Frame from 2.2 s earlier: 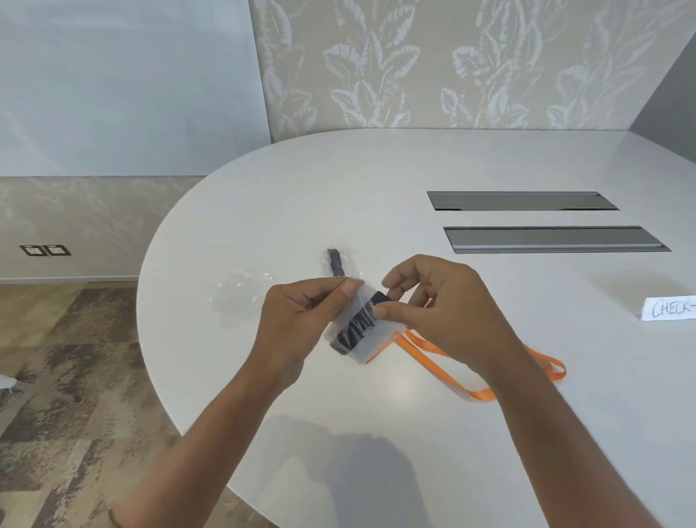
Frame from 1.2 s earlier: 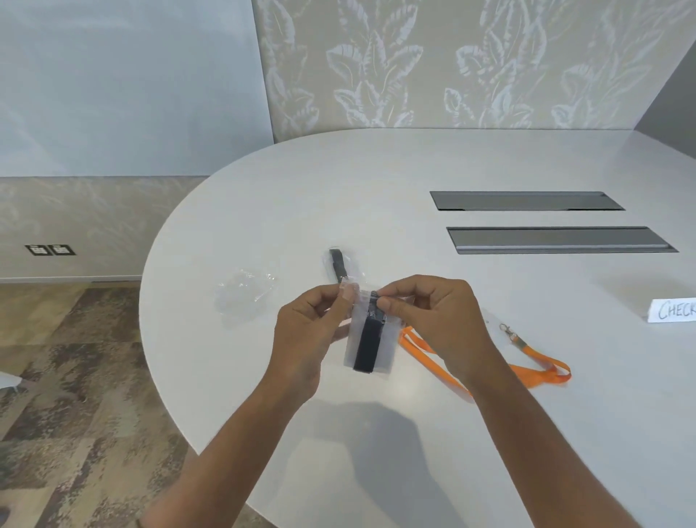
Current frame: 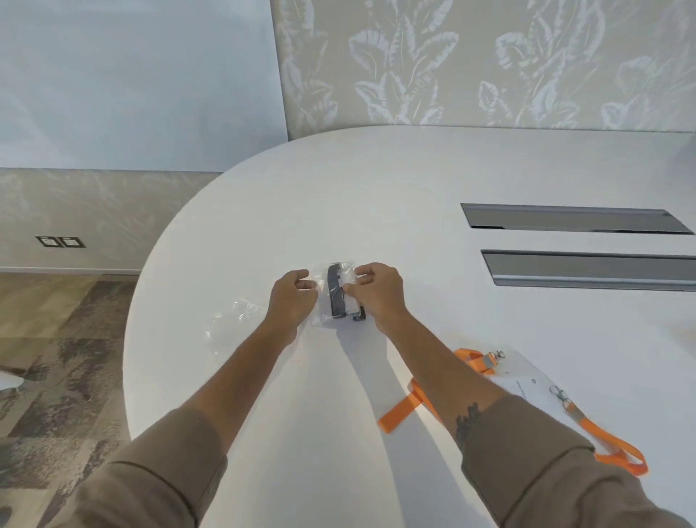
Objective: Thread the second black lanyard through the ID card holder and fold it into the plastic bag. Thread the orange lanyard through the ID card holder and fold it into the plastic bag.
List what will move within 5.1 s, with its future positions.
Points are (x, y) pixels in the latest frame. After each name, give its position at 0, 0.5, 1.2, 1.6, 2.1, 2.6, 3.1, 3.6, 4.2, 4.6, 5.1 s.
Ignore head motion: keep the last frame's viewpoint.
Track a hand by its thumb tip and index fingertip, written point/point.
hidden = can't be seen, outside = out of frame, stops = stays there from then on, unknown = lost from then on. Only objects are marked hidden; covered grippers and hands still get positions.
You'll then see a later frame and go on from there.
orange lanyard with ID card holder: (560, 414) (560, 414) (511, 432) (514, 426) (516, 415) (525, 351) (489, 288) (506, 359) (503, 398) (473, 403) (451, 371)
left hand: (310, 294)/(305, 276) (322, 299)/(315, 284) (433, 406)/(448, 381) (475, 440)/(476, 412) (484, 429)/(480, 388) (514, 349)/(506, 337) (472, 281)/(464, 276) (451, 353)/(456, 335) (448, 401)/(458, 381) (389, 371)/(408, 366) (402, 379)/(363, 308)
right hand: (346, 290)/(357, 278) (362, 299)/(362, 289) (490, 372)/(478, 350) (514, 421)/(502, 367) (516, 396)/(523, 392) (554, 329)/(548, 332) (491, 381)/(466, 365) (493, 399)/(446, 382) (487, 428)/(466, 421) (490, 497)/(464, 483) (474, 444)/(439, 447)

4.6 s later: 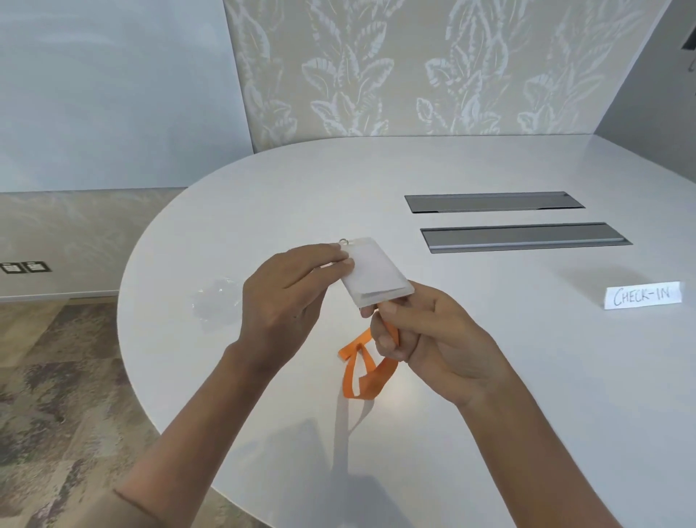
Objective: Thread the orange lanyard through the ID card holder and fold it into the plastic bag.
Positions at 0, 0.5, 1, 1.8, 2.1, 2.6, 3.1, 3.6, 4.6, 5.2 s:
orange lanyard with ID card holder: (375, 274) (363, 261) (359, 263) (350, 265) (340, 267) (369, 288) (354, 283) (331, 279) (337, 315) (340, 313)
left hand: (322, 259)/(335, 258) (327, 256)/(307, 231) (336, 273)/(340, 242) (307, 268)/(296, 228) (330, 271)/(335, 255) (329, 296)/(351, 272) (310, 292)/(322, 241) (328, 295)/(324, 274) (281, 330)/(318, 289) (256, 292)/(214, 277)
right hand: (377, 307)/(363, 303) (372, 289)/(359, 309) (371, 295)/(349, 304) (371, 294)/(362, 312) (362, 298)/(351, 328) (368, 300)/(359, 321) (367, 295)/(369, 332) (344, 312)/(337, 333) (338, 322)/(320, 327) (343, 322)/(329, 326)

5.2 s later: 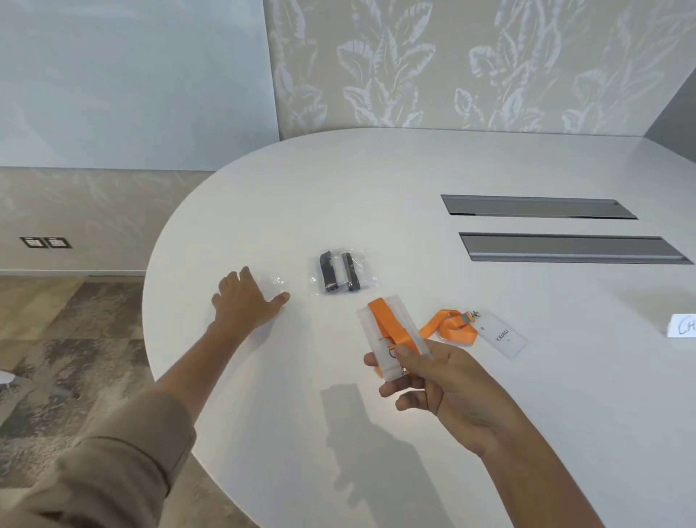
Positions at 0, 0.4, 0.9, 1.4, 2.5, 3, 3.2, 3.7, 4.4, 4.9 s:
orange lanyard with ID card holder: (393, 334) (398, 328) (397, 325) (418, 306) (432, 343) (428, 365) (427, 364) (416, 374) (409, 372) (416, 355)
small clear plastic bag: (269, 287) (274, 283) (292, 297) (329, 297) (385, 379) (434, 424) (453, 426) (449, 432) (437, 421) (442, 395)
left hand: (287, 294)/(243, 274) (289, 294)/(254, 274) (279, 282)/(278, 250) (314, 278)/(309, 228) (364, 309)/(375, 287) (389, 326)/(396, 325) (385, 318)/(392, 320) (394, 316)/(400, 318) (372, 302)/(379, 308) (366, 300)/(378, 308)
right hand: (398, 346)/(379, 346) (405, 344)/(385, 344) (402, 342)/(384, 340) (422, 330)/(416, 321) (450, 353)/(431, 327) (441, 363)/(452, 336) (432, 351)/(453, 331) (422, 343)/(432, 334) (434, 334)/(440, 319) (456, 316)/(454, 313)

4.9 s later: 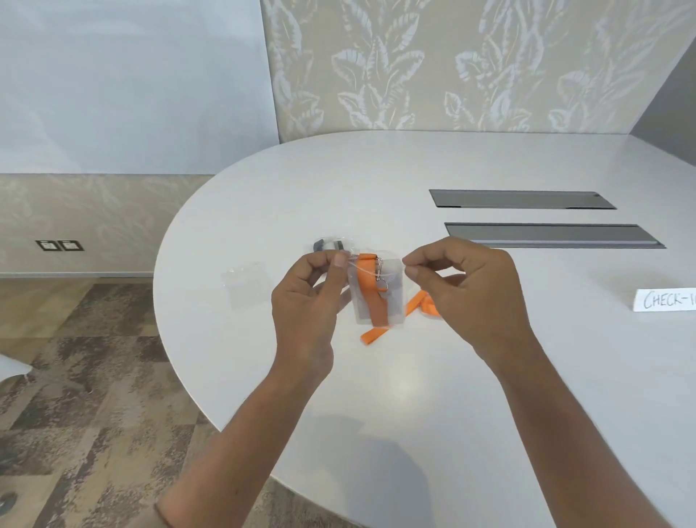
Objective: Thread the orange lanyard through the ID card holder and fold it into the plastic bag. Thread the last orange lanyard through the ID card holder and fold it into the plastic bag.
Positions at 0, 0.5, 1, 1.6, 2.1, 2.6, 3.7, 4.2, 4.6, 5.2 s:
orange lanyard with ID card holder: (374, 291) (373, 285) (382, 283) (368, 277) (351, 242) (342, 240) (344, 245) stops
orange lanyard with V.Kohli ID card holder: (424, 305) (424, 305) (424, 305) (424, 305) (424, 305) (424, 305) (424, 305) (496, 268) (498, 278) (450, 280)
small clear plastic bag: (375, 293) (373, 285) (381, 280) (368, 270) (351, 237) (342, 235) (345, 244) stops
left hand: (339, 257)/(347, 260) (334, 253)/(340, 255) (355, 257)/(360, 254) (342, 271)/(350, 276) (334, 257)/(328, 244) (331, 254)/(320, 238) (405, 322)/(403, 297) (410, 337)/(403, 308) (415, 307)/(423, 313) (410, 276)/(418, 276)
right hand: (415, 270)/(411, 265) (417, 265)/(408, 260) (412, 249)/(410, 243) (380, 284)/(384, 279) (360, 252)/(363, 249) (355, 249)/(361, 245) (462, 300)/(471, 283) (465, 317)/(473, 303) (439, 307)/(436, 298) (422, 299)/(409, 264)

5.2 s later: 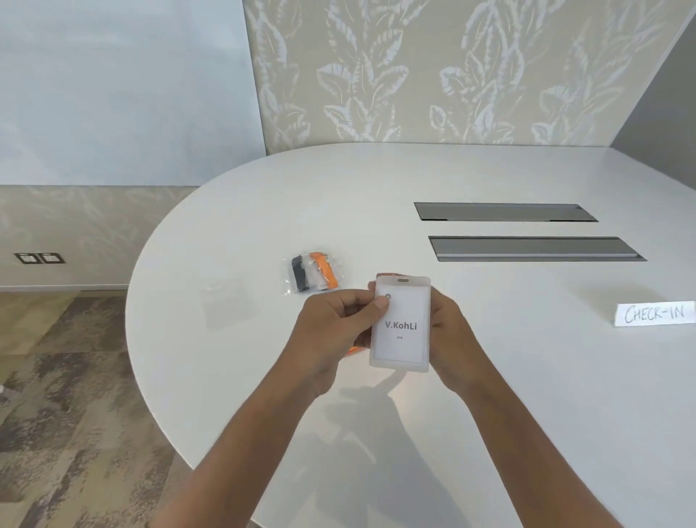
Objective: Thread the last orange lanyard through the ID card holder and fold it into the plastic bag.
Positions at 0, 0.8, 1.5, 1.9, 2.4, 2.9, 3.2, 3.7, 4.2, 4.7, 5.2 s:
orange lanyard with V.Kohli ID card holder: (400, 323) (353, 288) (359, 309) (345, 287) (322, 292) (351, 327) (341, 319) (311, 308) (329, 327) (297, 310) (303, 296)
left hand: (382, 299)/(391, 300) (337, 273)/(338, 263) (331, 302)/(343, 288) (312, 298)/(332, 280) (325, 297)/(330, 280) (320, 324)/(350, 307) (312, 323)/(352, 309) (321, 315)/(330, 299) (304, 335)/(335, 303) (269, 330)/(305, 306) (244, 298)/(215, 308)
right hand: (396, 322)/(384, 286) (365, 328)/(363, 352) (374, 325)/(348, 320) (371, 304)/(358, 323) (351, 320)/(346, 352) (353, 348)/(359, 365) (361, 325)/(355, 356) (337, 330)/(351, 363) (334, 350)/(323, 347) (318, 328)/(305, 334) (331, 322)/(318, 324)

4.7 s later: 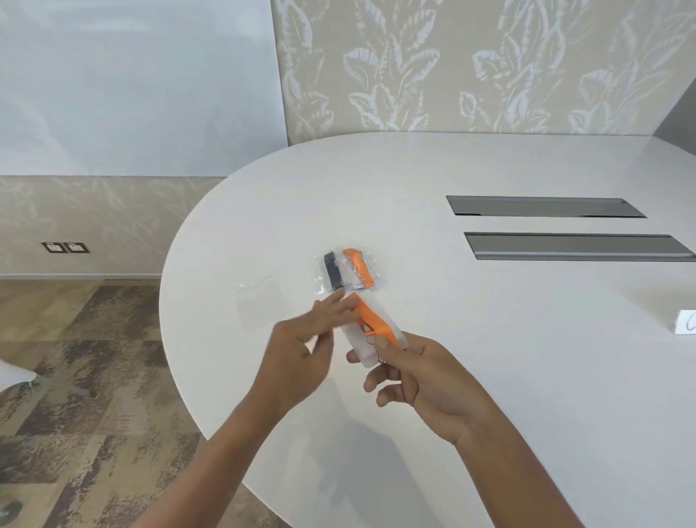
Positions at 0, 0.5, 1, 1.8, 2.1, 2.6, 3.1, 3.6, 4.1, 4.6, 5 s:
orange lanyard with V.Kohli ID card holder: (373, 328) (384, 320) (395, 311) (406, 319) (411, 318) (403, 329) (415, 341) (409, 336) (405, 355) (407, 399) (404, 395)
small clear plastic bag: (261, 300) (270, 304) (277, 306) (294, 306) (310, 320) (341, 340) (363, 358) (368, 359) (363, 362) (371, 358) (377, 357)
left hand: (315, 336)/(354, 311) (279, 297)/(249, 306) (256, 336)/(292, 321) (312, 309)/(306, 309) (302, 323)/(307, 320) (352, 349)/(341, 349) (376, 345)/(366, 347) (380, 339)/(359, 322) (368, 347)/(356, 328) (383, 355)/(365, 327) (392, 368)/(376, 334)
right hand: (374, 338)/(356, 343) (387, 332)/(372, 332) (397, 320)/(383, 324) (405, 333)/(394, 335) (411, 333)/(399, 335) (408, 345)/(396, 347) (422, 355)/(412, 353) (414, 358)/(417, 329) (426, 376)/(410, 320) (427, 396)/(375, 335) (427, 399)/(379, 336)

